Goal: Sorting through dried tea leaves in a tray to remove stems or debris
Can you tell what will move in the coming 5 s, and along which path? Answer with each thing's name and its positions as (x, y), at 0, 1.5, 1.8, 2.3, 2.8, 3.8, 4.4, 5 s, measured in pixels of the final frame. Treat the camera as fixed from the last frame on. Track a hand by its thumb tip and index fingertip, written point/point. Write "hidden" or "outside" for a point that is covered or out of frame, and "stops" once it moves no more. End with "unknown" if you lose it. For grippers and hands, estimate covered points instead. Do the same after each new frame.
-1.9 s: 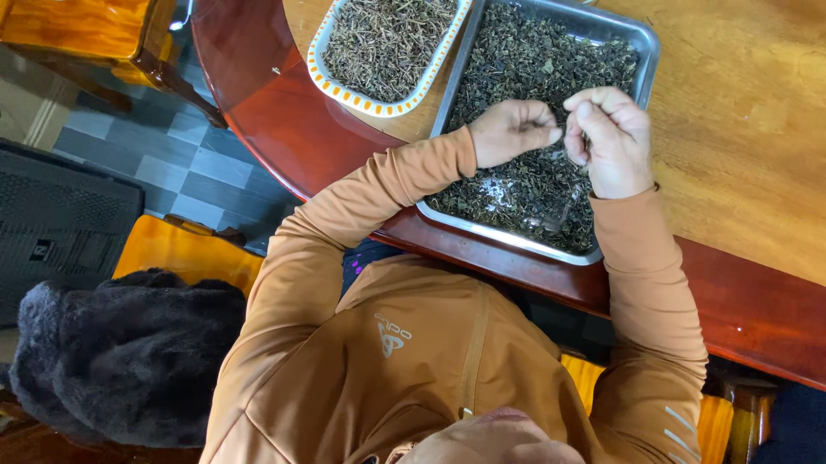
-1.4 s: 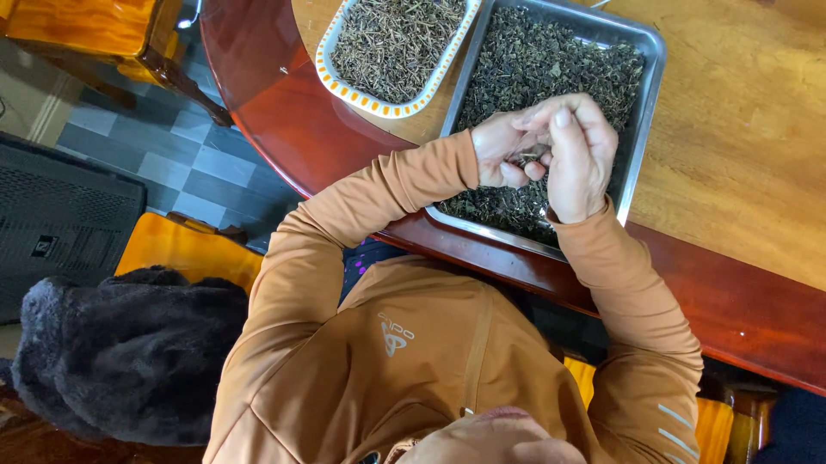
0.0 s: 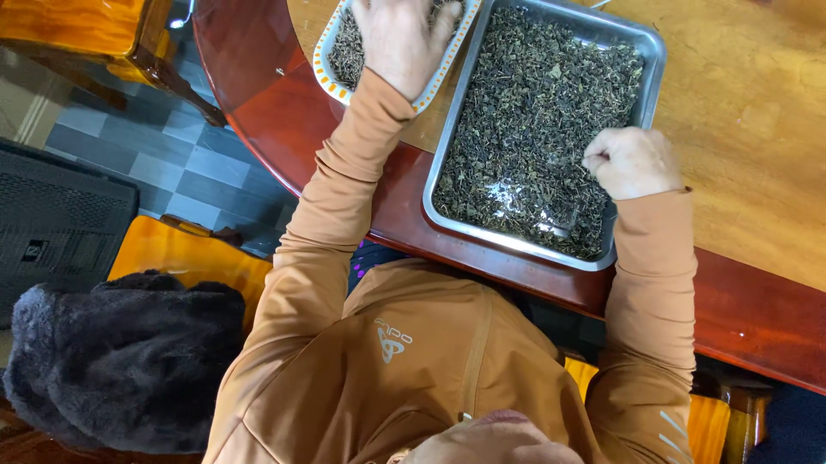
left hand: (453, 3)/(430, 9) (546, 156)/(548, 152) (539, 156)/(544, 147) (548, 146)/(550, 133) (547, 170)/(547, 165) (541, 153)/(542, 152) (541, 153)/(538, 149) (530, 254)/(528, 235)
right hand: (591, 159)/(587, 158) (601, 125)/(607, 116) (613, 127)/(607, 113) (629, 119)/(627, 109) (619, 119)/(617, 110) (571, 149)/(576, 149) (604, 124)/(605, 123) (593, 119)/(598, 124)

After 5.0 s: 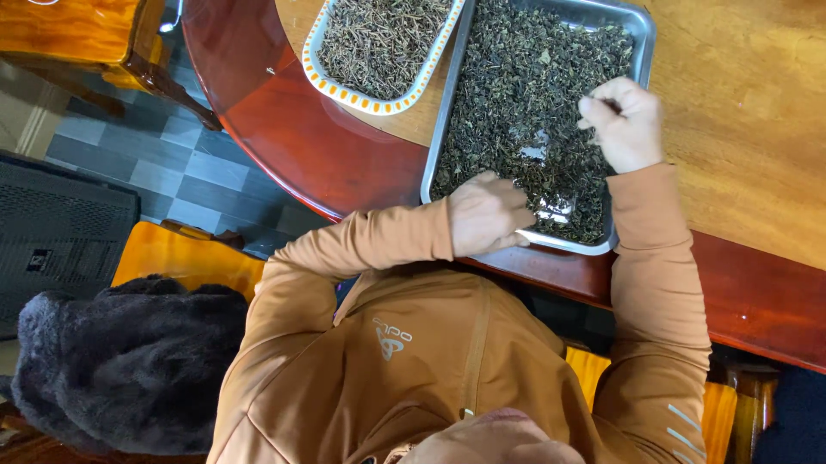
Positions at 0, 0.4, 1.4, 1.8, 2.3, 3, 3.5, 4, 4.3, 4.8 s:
metal tray of dried tea leaves: (539, 120) (541, 123) (525, 137) stops
left hand: (522, 241)/(519, 223) (514, 244)/(520, 230) (538, 109)/(542, 95) (545, 101)/(548, 100) (546, 100)/(554, 95) (543, 121)/(544, 119) (540, 92)/(530, 95) (537, 87)/(540, 79) (527, 68)/(538, 63) (500, 167)/(506, 159)
right hand: (582, 102)/(586, 107) (620, 93)/(627, 80) (573, 106)/(568, 106) (596, 103)/(594, 93) (577, 106)/(575, 112) (594, 91)/(595, 88) (559, 133)/(560, 132) (534, 122)/(545, 121) (545, 112)/(545, 115) (544, 121)/(539, 119)

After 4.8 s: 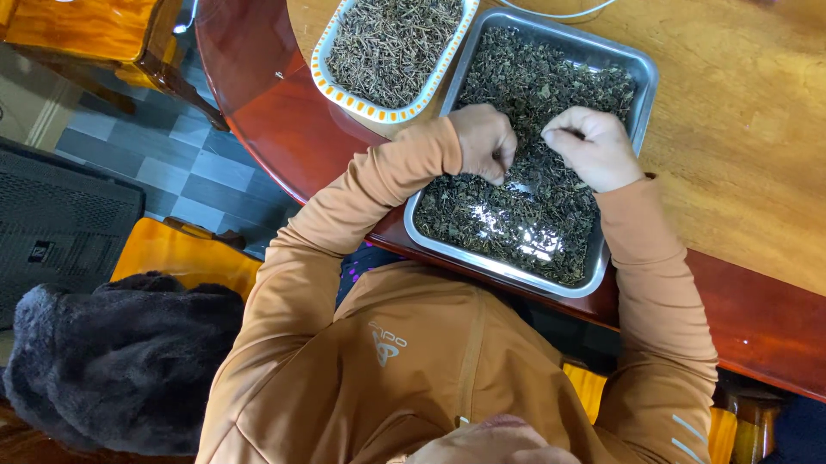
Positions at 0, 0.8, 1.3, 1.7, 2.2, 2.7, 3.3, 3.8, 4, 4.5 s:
left hand: (505, 179)/(511, 172) (488, 180)/(490, 174) (494, 190)/(505, 172) (504, 177)/(499, 169) (512, 133)/(504, 131) (505, 136)/(500, 133) (489, 172)/(494, 159) (495, 179)/(492, 177) (508, 166)/(504, 168) (522, 135)/(515, 137)
right hand: (551, 136)/(546, 134) (551, 136)/(550, 131) (580, 115)/(587, 113) (585, 126)/(570, 122) (562, 164)/(566, 166) (554, 152)/(560, 143) (606, 116)/(605, 115) (568, 128)/(565, 121) (558, 136)/(548, 127) (573, 120)/(578, 125)

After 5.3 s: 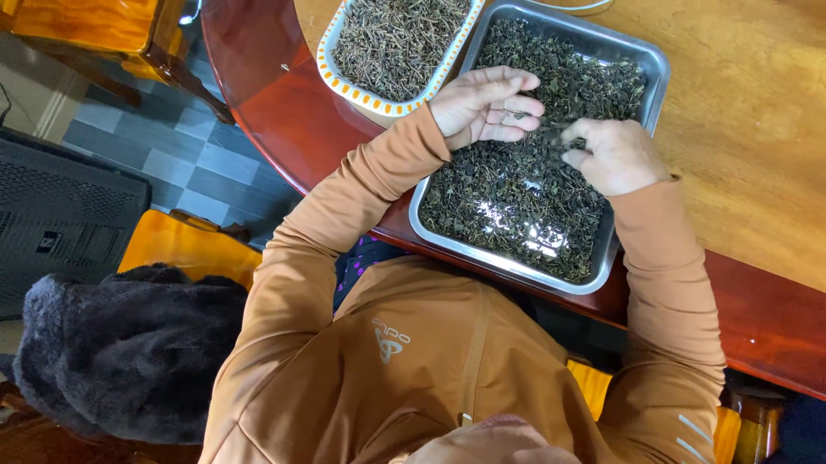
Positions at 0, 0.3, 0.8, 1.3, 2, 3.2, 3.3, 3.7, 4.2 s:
left hand: (523, 83)/(537, 83) (524, 102)/(536, 84) (526, 125)/(534, 95) (517, 109)/(527, 75) (532, 117)/(535, 111) (520, 95)/(517, 95) (510, 100)/(518, 90) (521, 117)/(529, 118) (516, 123)/(513, 126)
right hand: (568, 151)/(565, 134) (572, 134)/(570, 126) (567, 130)/(565, 123) (471, 205)/(454, 174) (545, 139)/(546, 138) (528, 142)/(530, 146) (546, 132)/(543, 137) (521, 164)/(526, 150) (578, 132)/(585, 126)

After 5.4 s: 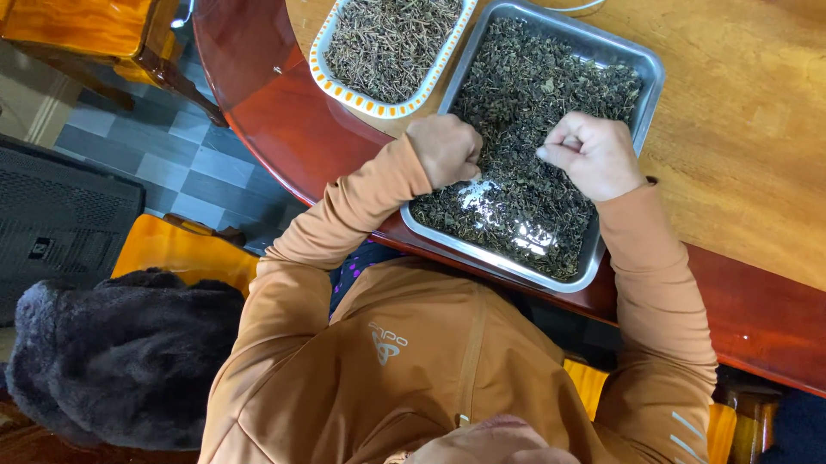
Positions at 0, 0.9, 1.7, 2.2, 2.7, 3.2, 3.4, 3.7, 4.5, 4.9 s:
left hand: (479, 170)/(468, 167) (504, 122)/(501, 135) (539, 91)/(522, 97) (530, 103)/(525, 104) (527, 94)/(523, 96) (533, 102)/(535, 98) (536, 104)/(533, 101) (535, 76)/(539, 72) (488, 137)/(494, 132) (488, 136)/(494, 139)
right hand: (543, 152)/(543, 148) (571, 136)/(565, 130) (564, 102)/(567, 106) (596, 92)/(606, 81) (564, 119)/(566, 113) (582, 90)/(583, 97) (601, 87)/(600, 94) (579, 101)/(572, 94) (531, 130)/(532, 131) (481, 184)/(465, 163)

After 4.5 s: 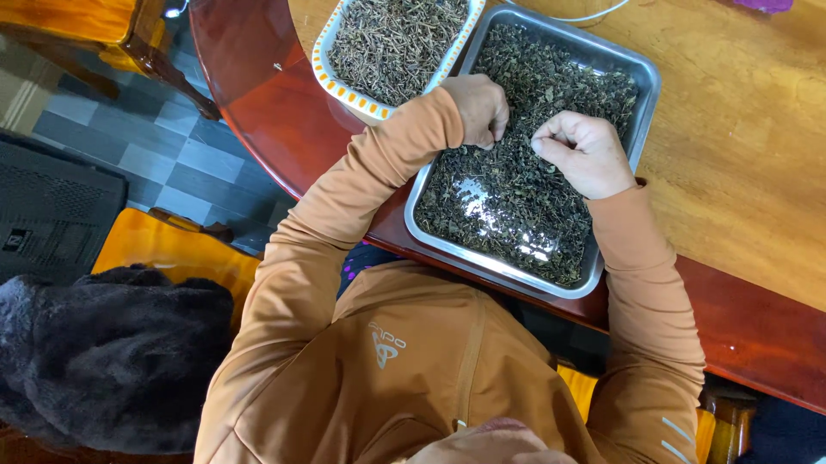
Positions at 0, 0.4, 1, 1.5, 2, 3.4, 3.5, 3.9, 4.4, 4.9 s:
left hand: (491, 146)/(497, 142) (490, 145)/(496, 148) (510, 114)/(509, 122) (518, 94)/(529, 75) (469, 182)/(474, 175) (519, 125)/(515, 127) (522, 109)/(518, 113) (536, 110)/(541, 108) (511, 164)/(502, 150) (509, 158)/(499, 150)
right hand: (535, 142)/(536, 143) (485, 195)/(470, 173) (520, 183)/(501, 168) (530, 144)/(533, 135) (546, 132)/(545, 131) (549, 139)/(545, 129) (561, 130)/(561, 124) (529, 147)/(532, 144) (589, 115)/(595, 115) (586, 115)/(583, 114)

